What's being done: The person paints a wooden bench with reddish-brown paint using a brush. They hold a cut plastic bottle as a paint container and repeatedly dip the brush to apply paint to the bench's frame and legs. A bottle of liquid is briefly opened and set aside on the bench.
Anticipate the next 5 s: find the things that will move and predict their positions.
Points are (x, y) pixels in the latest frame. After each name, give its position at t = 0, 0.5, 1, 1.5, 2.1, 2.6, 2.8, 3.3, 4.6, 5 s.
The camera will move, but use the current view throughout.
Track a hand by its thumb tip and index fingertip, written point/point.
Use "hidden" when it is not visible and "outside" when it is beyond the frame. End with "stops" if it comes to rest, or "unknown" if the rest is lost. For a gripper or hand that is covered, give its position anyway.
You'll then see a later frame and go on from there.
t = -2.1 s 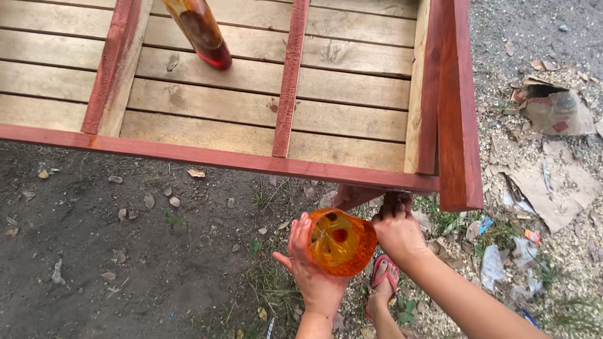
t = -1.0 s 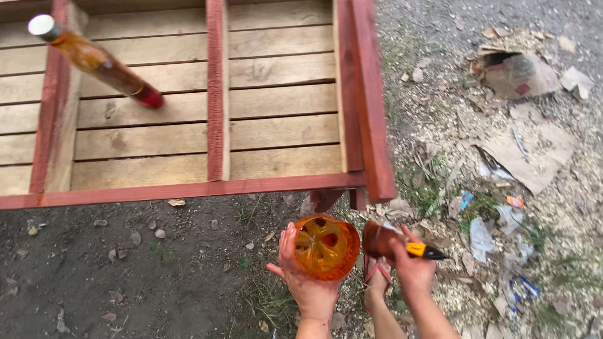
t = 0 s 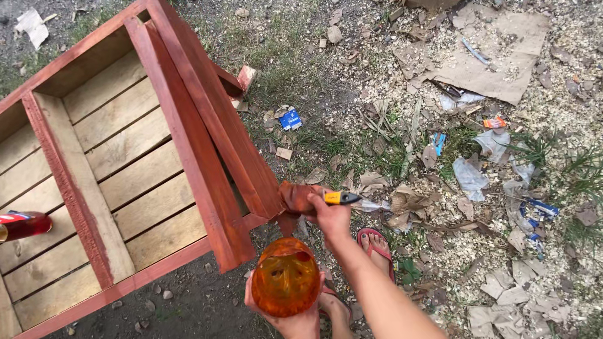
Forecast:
cut plastic bottle paint cup: (285, 278) (295, 273) (306, 273) (306, 274) (220, 272) (166, 208) (158, 201) (150, 199) (40, 322) (64, 287)
paintbrush with yellow and black handle: (318, 198) (308, 186) (299, 165) (276, 149) (304, 174) (243, 84) (194, 36) (248, 107) (42, 337) (80, 283)
left hand: (323, 275)/(258, 269) (328, 274)/(266, 265) (315, 271)/(260, 260) (292, 264)/(246, 253) (265, 257)/(200, 214) (201, 202)/(125, 181) (181, 195)/(103, 180) (191, 207)/(104, 182) (77, 322)/outside (95, 300)/(38, 266)
right hand: (314, 197)/(316, 190) (299, 185)/(302, 171) (287, 170)/(289, 157) (264, 156)/(263, 140) (300, 183)/(293, 165) (234, 91)/(233, 73) (189, 45)/(187, 20) (239, 107)/(249, 87) outside/(32, 312) (39, 286)/(67, 262)

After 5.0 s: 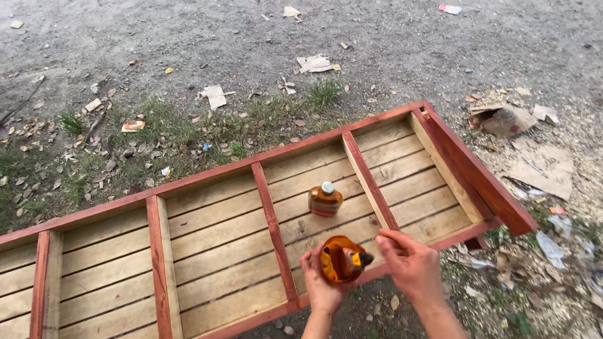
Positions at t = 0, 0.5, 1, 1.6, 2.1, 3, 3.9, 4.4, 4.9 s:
cut plastic bottle paint cup: (339, 260) (323, 252) stops
paintbrush with yellow and black handle: (351, 259) (332, 256) stops
glass varnish bottle: (325, 201) (325, 201) (321, 195) (314, 222) (308, 247) (305, 258) (292, 279) (296, 276) (297, 275)
silver bottle cap: (327, 188) (327, 188) (339, 180) (336, 194) (328, 223) hidden (331, 231) (336, 231) (338, 234)
left hand: (356, 276)/(322, 241) (342, 271)/(300, 237) (328, 236)/(281, 206) (326, 240)/(300, 221) (319, 268)/(295, 244) (314, 280)/(291, 257) (306, 293)/(285, 270) stops
right hand: (381, 240)/(385, 231) (327, 215)/(334, 183) (330, 209)/(319, 182) (330, 182)/(332, 194) (314, 210)/(330, 218) (315, 232)/(312, 222) (326, 237)/(324, 223) (330, 238)/(329, 225) (331, 239)/(331, 227)

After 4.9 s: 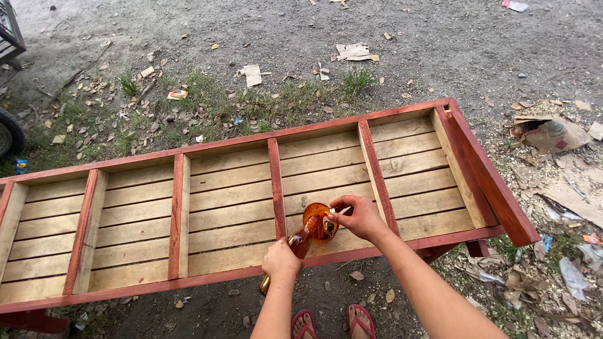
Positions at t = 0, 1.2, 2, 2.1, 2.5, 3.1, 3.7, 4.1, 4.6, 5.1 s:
glass varnish bottle: (295, 247) (300, 206) (304, 173) (305, 175) (307, 181) (300, 182) stops
silver bottle cap: (333, 211) (306, 188) (299, 146) (300, 148) hidden hidden hidden hidden hidden (305, 171)
left hand: (301, 265)/(287, 243) (309, 223)/(292, 198) (317, 188)/(306, 167) (318, 191)/(308, 170) (326, 194)/(319, 173) (321, 187)/(319, 176) (317, 189)/(315, 177) (316, 187)/(315, 176) (318, 190)/(316, 178) (315, 186)/(313, 174)
right hand: (329, 217)/(331, 207) (313, 192)/(308, 184) (316, 165)/(304, 159) (317, 169)/(306, 162) (325, 184)/(313, 179) (323, 194)/(317, 189) (315, 192)/(318, 184) (320, 194)/(318, 190) (320, 195)/(314, 189) (306, 192)/(328, 188)

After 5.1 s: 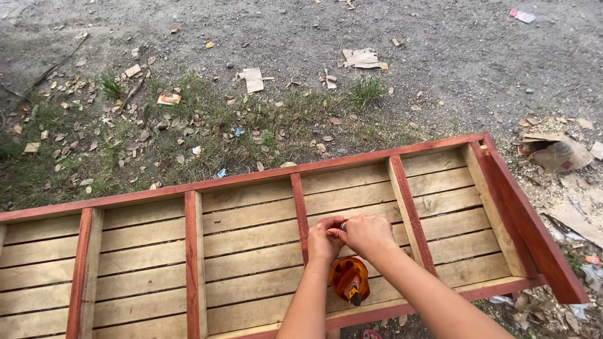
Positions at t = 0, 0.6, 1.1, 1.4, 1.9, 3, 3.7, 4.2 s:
cut plastic bottle paint cup: (350, 279) (350, 279) (350, 279) (350, 279) (350, 279) outside (434, 323) (435, 300)
paintbrush with yellow and black handle: (354, 290) (354, 290) (354, 290) (354, 290) (354, 290) outside (448, 335) (454, 313)
left hand: (343, 227)/(341, 214) (347, 228)/(345, 213) (352, 235)/(345, 215) (351, 232)/(343, 207) (320, 273)/(321, 240) outside/(419, 309) (439, 330)/(428, 300) (431, 307)/(431, 277)
right hand: (334, 233)/(356, 228) (348, 236)/(347, 224) (353, 241)/(349, 225) (362, 239)/(352, 216) (370, 272)/(363, 257) outside/(447, 323) (433, 324)/(443, 314) (447, 291)/(448, 287)

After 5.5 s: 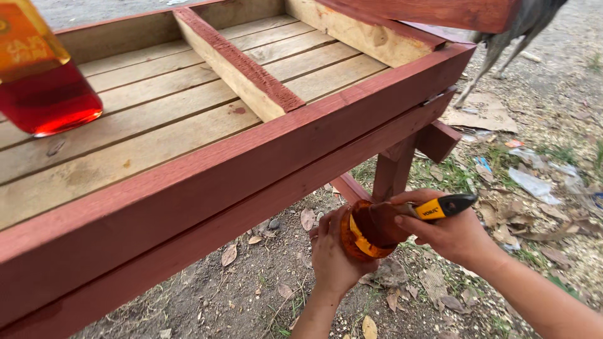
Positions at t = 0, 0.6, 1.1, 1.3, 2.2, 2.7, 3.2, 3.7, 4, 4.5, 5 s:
cut plastic bottle paint cup: (368, 232) (340, 239) (339, 240) (329, 247) (319, 246) (322, 247) (325, 247) (285, 249) (289, 245) (282, 244) (274, 246)
paintbrush with yellow and black handle: (416, 213) (402, 250) (386, 260) (372, 245) (369, 247) (365, 250) (389, 271) (314, 210) (356, 237) (322, 214) (354, 235)
left hand: (376, 261)/(352, 211) (352, 265)/(321, 223) (353, 262)/(318, 226) (344, 267)/(308, 232) (337, 264)/(298, 231) (340, 267)/(300, 231) (342, 267)/(302, 229) (306, 260)/(260, 237) (311, 258)/(266, 235) (304, 253)/(261, 233) (298, 257)/(249, 234)
right hand: (396, 221)/(395, 205) (388, 257)/(391, 232) (384, 274)/(372, 252) (374, 251)/(361, 230) (376, 252)/(365, 235) (368, 256)/(364, 245) (392, 277)/(381, 257) (313, 190)/(312, 189) (346, 232)/(345, 223) (315, 196)/(318, 187) (306, 153)/(297, 146)

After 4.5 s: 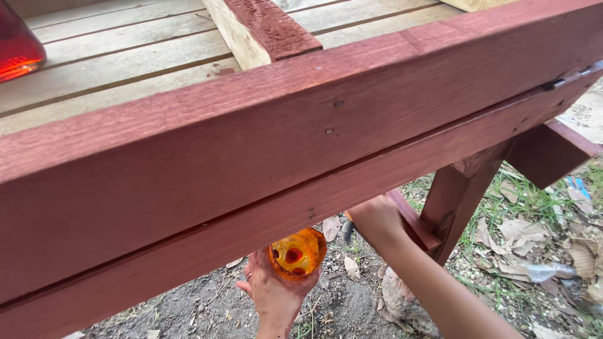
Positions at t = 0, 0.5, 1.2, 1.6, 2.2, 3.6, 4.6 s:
cut plastic bottle paint cup: (296, 253) (287, 254) (327, 239) (320, 245) (302, 257) (331, 247) (339, 243)
paintbrush with yellow and black handle: (348, 227) (386, 259) (442, 307) (439, 238) hidden (408, 219) (404, 214)
left hand: (320, 270)/(272, 237) (312, 274)/(258, 237) (352, 262)/(297, 222) (347, 266)/(290, 225) (326, 279)/(273, 235) (361, 267)/(297, 215) (368, 270)/(311, 219)
right hand: (343, 202)/(347, 192) (337, 148)/(327, 138) (449, 316)/(437, 288) (426, 235)/(436, 223) (352, 155)/(368, 144) (416, 218)/(407, 196) (416, 201)/(404, 184)

